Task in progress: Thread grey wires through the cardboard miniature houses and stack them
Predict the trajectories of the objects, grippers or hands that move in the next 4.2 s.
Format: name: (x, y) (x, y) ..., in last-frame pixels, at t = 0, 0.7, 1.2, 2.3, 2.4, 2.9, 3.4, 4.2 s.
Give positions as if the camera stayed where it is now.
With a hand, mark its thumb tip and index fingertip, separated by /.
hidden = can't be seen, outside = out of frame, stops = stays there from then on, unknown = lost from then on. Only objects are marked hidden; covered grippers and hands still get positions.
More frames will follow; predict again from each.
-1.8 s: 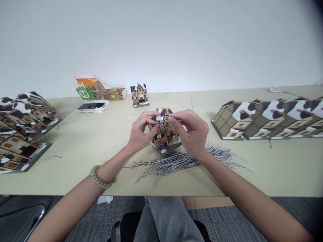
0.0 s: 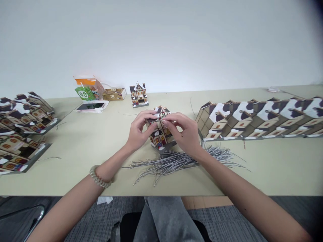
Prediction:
left hand: (157, 124)/(158, 120) (158, 126)/(160, 122) (160, 127)/(162, 126) (161, 135)/(163, 117) (161, 135)/(163, 118) (161, 135)/(163, 118) (163, 136)/(162, 117) (162, 132)/(160, 112)
right hand: (166, 122)/(161, 123) (161, 126)/(156, 124) (162, 128)/(154, 126) (164, 125)/(161, 127) (164, 125)/(161, 128) (166, 124)/(161, 128) (166, 124)/(161, 127) (166, 124)/(162, 124)

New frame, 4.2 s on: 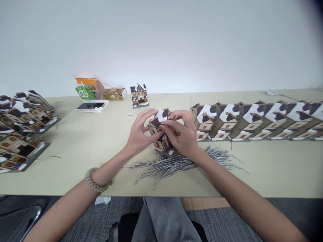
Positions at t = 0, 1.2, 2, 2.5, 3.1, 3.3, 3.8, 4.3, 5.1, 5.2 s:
cardboard miniature house with snowy roof: (162, 132) (48, 157) (20, 156) (16, 154) (23, 153) stops
cardboard miniature house with snowy roof: (204, 122) (204, 122) (204, 122) (204, 122) (204, 122) (204, 122) (209, 121) (180, 123) (140, 125) (140, 126)
left hand: (162, 133)/(160, 113) (57, 160)/(29, 139) (52, 162)/(62, 152) (45, 158)/(55, 151) (59, 153)/(67, 148) (119, 145)/(125, 137) (186, 124)/(189, 120) unknown
right hand: (167, 125)/(162, 125) (165, 128)/(159, 125) (164, 131)/(157, 128) (164, 130)/(157, 127) (165, 130)/(156, 127) (165, 129)/(158, 125) (173, 127)/(163, 118) (174, 123)/(167, 116) (169, 153)/(169, 155) (169, 152)/(169, 153)

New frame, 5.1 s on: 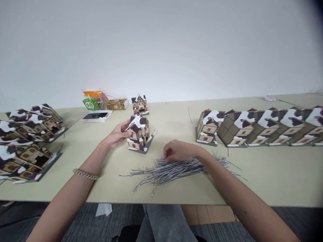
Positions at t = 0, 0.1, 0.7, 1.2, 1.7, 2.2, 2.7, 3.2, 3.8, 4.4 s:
cardboard miniature house with snowy roof: (139, 134) (139, 134) (138, 131) (138, 131) (138, 131) (138, 131) (138, 131) (143, 133) (160, 138) (159, 140)
thin grey wire: hidden hidden (174, 119) (166, 131) (165, 126) (174, 122) (173, 125) (186, 122) (199, 131) (193, 143)
left hand: (133, 134)/(137, 119) (133, 135)/(138, 120) (131, 122)/(129, 113) (161, 143)/(164, 147) (159, 143)/(161, 146) (158, 142)/(160, 145) (152, 138)/(152, 138) (141, 134)/(137, 121) (155, 136)/(154, 131) (158, 140)/(156, 130)
right hand: (168, 160)/(167, 162) (167, 159)/(167, 160) (182, 114)/(184, 116) (172, 119)/(170, 118) (158, 135)/(158, 136) (163, 128)/(164, 130) (159, 134)/(161, 134) (164, 128)/(167, 127) (167, 127)/(167, 127) (162, 133)/(161, 135)

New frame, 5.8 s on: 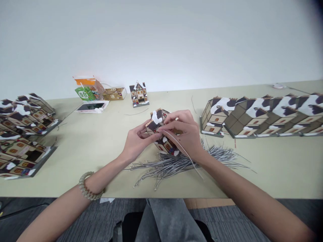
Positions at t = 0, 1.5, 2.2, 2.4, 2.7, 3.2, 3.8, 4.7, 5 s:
cardboard miniature house with snowy roof: (163, 133) (165, 133) (165, 134) (165, 134) (165, 135) (167, 135) (165, 133) (164, 133) (152, 122)
thin grey wire: (183, 148) (187, 147) (165, 142) (175, 147) (186, 149) (192, 136) (172, 147) (168, 131) (132, 111)
left hand: (161, 135)/(156, 119) (165, 136)/(168, 132) (160, 127)/(162, 127) (160, 127)/(162, 127) (160, 129)/(163, 128) (162, 132)/(164, 125) (159, 130)/(161, 126) (159, 129)/(159, 126) (142, 118)/(140, 117)
right hand: (160, 128)/(159, 132) (159, 126)/(155, 127) (162, 130)/(154, 126) (161, 132)/(155, 125) (164, 128)/(158, 128) (168, 123)/(163, 125) (162, 127)/(157, 128) (160, 129)/(156, 127) (166, 122)/(164, 116)

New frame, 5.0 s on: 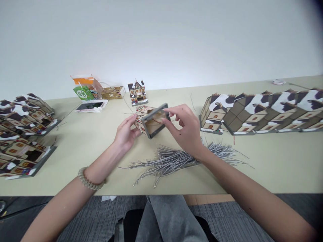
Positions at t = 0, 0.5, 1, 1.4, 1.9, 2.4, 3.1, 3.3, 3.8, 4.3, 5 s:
cardboard miniature house with snowy roof: (150, 120) (154, 119) (160, 121) (161, 120) (149, 113) (141, 109) (153, 120) (155, 121) stops
thin grey wire: (130, 110) (131, 107) (137, 112) (137, 111) (150, 121) (154, 124) (164, 137) (166, 139) stops
left hand: (140, 116)/(139, 115) (141, 115)/(139, 114) (145, 119)/(142, 119) (146, 120)/(143, 119) (135, 111)/(131, 109) (126, 107)/(123, 106) (138, 114)/(137, 113) (138, 113)/(139, 113) (138, 116)/(139, 114) (139, 119)/(136, 119) (138, 116)/(137, 113)
right hand: (164, 119)/(162, 113) (157, 132)/(155, 130) (160, 133)/(156, 122) (160, 135)/(156, 121) (161, 124)/(158, 126) (163, 126)/(162, 129) (169, 109)/(163, 113) (171, 107)/(164, 115) (172, 107)/(167, 116) (170, 109)/(166, 119) (170, 110)/(166, 120)

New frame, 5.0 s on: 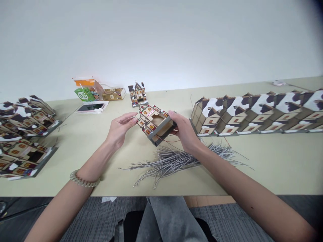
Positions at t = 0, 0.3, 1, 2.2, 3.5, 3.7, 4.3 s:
cardboard miniature house with snowy roof: (155, 124) (156, 124) (155, 124) (155, 123) (154, 123) (154, 123) (145, 116)
thin grey wire: (166, 141) (166, 141) (165, 141) (165, 140) (160, 148) (160, 148) (156, 138)
left hand: (138, 118)/(138, 115) (133, 110)/(142, 118) (138, 120)/(137, 119) (134, 113)/(137, 117) (140, 119)/(142, 120) (140, 118)/(142, 120) (141, 120)/(134, 108)
right hand: (169, 112)/(166, 121) (169, 112)/(165, 120) (168, 112)/(165, 121) (169, 112)/(165, 119) (167, 113)/(163, 119) (167, 114)/(163, 119) (167, 114)/(164, 111)

